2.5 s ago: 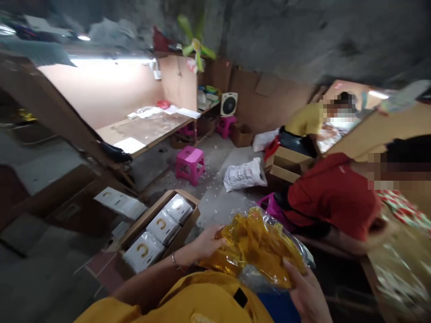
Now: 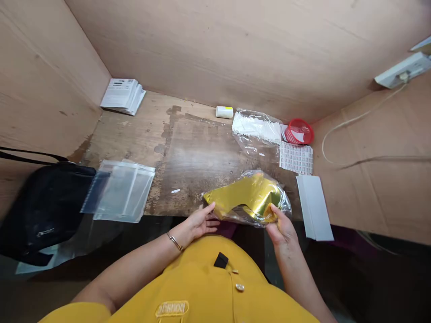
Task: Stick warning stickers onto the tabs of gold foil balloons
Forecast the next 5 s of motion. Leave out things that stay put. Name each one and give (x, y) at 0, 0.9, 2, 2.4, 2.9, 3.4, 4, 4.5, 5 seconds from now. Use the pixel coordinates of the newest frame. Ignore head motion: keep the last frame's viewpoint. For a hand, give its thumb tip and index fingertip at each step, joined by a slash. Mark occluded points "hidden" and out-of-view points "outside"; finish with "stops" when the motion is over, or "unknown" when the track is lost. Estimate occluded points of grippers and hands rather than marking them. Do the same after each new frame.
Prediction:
stack of gold foil balloons: (246, 196) (238, 193) (230, 188) stops
clear plastic wrapper bag: (249, 197) (237, 196) (230, 193) (231, 194) (231, 194) (232, 193) (234, 196) stops
left hand: (218, 202)/(217, 208) (210, 190)/(209, 187) (238, 175)/(243, 168) (244, 168)/(242, 170) (244, 167)/(242, 169) (241, 165)/(239, 167) (243, 168)/(242, 164) (240, 187)/(243, 179) (239, 185)/(243, 178)
right hand: (268, 203)/(268, 201) (262, 205)/(261, 201) (246, 172)/(244, 168) (249, 172)/(249, 170) (249, 168)/(249, 170) (246, 179)/(244, 177) (261, 192)/(258, 185) (266, 197)/(262, 194) (264, 206)/(262, 208)

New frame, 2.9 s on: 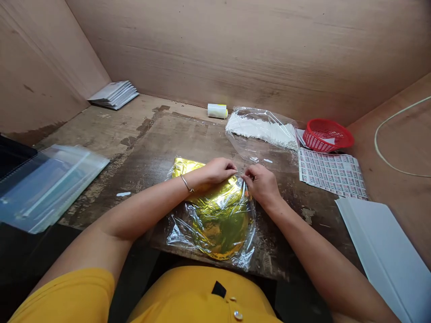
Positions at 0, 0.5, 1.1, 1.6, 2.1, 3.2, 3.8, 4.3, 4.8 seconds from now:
clear plastic wrapper bag: (214, 214) (215, 213) (215, 216) (216, 217) (219, 217) (224, 219) (224, 218) (223, 218) (212, 215)
left hand: (235, 173)/(234, 176) (233, 170)/(231, 174) (234, 174)/(235, 169) (227, 202)/(235, 191) (226, 200)/(235, 189) (199, 190)/(199, 172) (194, 187)/(194, 168) (227, 222)/(231, 200) (226, 222)/(231, 199)
right hand: (243, 175)/(245, 178) (237, 190)/(235, 188) (260, 214)/(254, 199) (271, 225)/(264, 217) (267, 243)/(266, 249) (265, 206)/(263, 203) (260, 200)/(267, 194) (254, 196)/(262, 200) (242, 202)/(247, 196)

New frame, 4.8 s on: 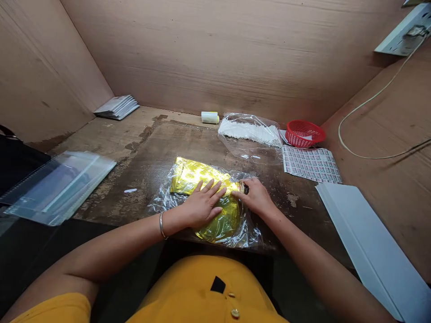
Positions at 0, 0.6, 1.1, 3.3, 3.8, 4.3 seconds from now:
clear plastic wrapper bag: (210, 205) (211, 208) (211, 208) (138, 151) (250, 242) (300, 295)
left hand: (222, 209)/(226, 190) (221, 209)/(226, 188) (221, 209)/(225, 186) (134, 160)/(141, 183) unknown
right hand: (235, 191)/(239, 187) (225, 189)/(230, 189) (226, 185)/(230, 184) (231, 236)/(245, 194) (259, 224)/(251, 205) (297, 289)/(293, 271)

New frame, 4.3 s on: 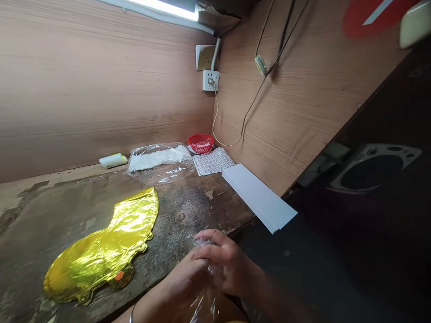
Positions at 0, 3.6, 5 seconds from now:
left hand: (215, 251)/(223, 246) (218, 244)/(228, 234) (161, 261)/(168, 255)

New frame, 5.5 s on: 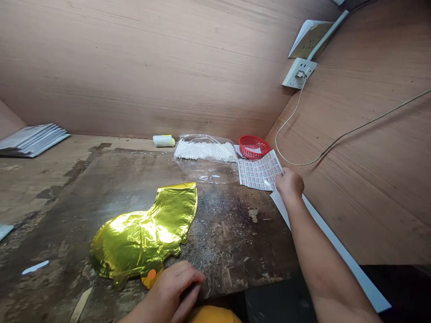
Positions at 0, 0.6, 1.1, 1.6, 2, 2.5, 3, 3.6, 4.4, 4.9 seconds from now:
sheet of warning stickers: (261, 171) outside (169, 309) (159, 304) outside outside outside outside outside outside
left hand: (195, 284)/(204, 286) outside/(176, 321) (153, 277)/(159, 264) (150, 266)/(157, 257) (156, 280)/(163, 274) (147, 296)/(159, 291) (145, 296)/(159, 290) (146, 302)/(155, 306) (149, 296)/(159, 305) (150, 305)/(158, 311)
right hand: (277, 173)/(278, 175) outside/(223, 312) (190, 258)/(197, 252) (187, 244)/(194, 241) (164, 265)/(162, 244) (160, 288)/(152, 290) (157, 288)/(157, 283) (151, 295)/(153, 293) (159, 295)/(157, 292) (155, 298)/(157, 303)

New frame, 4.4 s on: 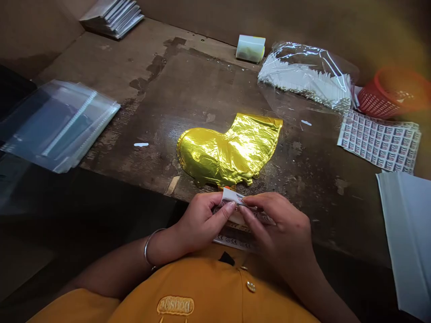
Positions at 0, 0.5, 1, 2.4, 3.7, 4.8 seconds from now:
sheet of warning stickers: (237, 220) (236, 220) (240, 220) (238, 219) (244, 242) (239, 226)
small warning sticker: hidden hidden hidden hidden (233, 180) (225, 176)
left hand: (235, 204)/(240, 214) (236, 210)/(236, 216) (237, 205)/(236, 215) (237, 204)/(246, 208) (218, 233)/(220, 239) (217, 218)/(213, 224)
right hand: (245, 207)/(244, 205) (242, 208)/(241, 212) (249, 203)/(245, 206) (250, 204)/(249, 208) (240, 177)/(241, 181) (230, 172)/(233, 176)

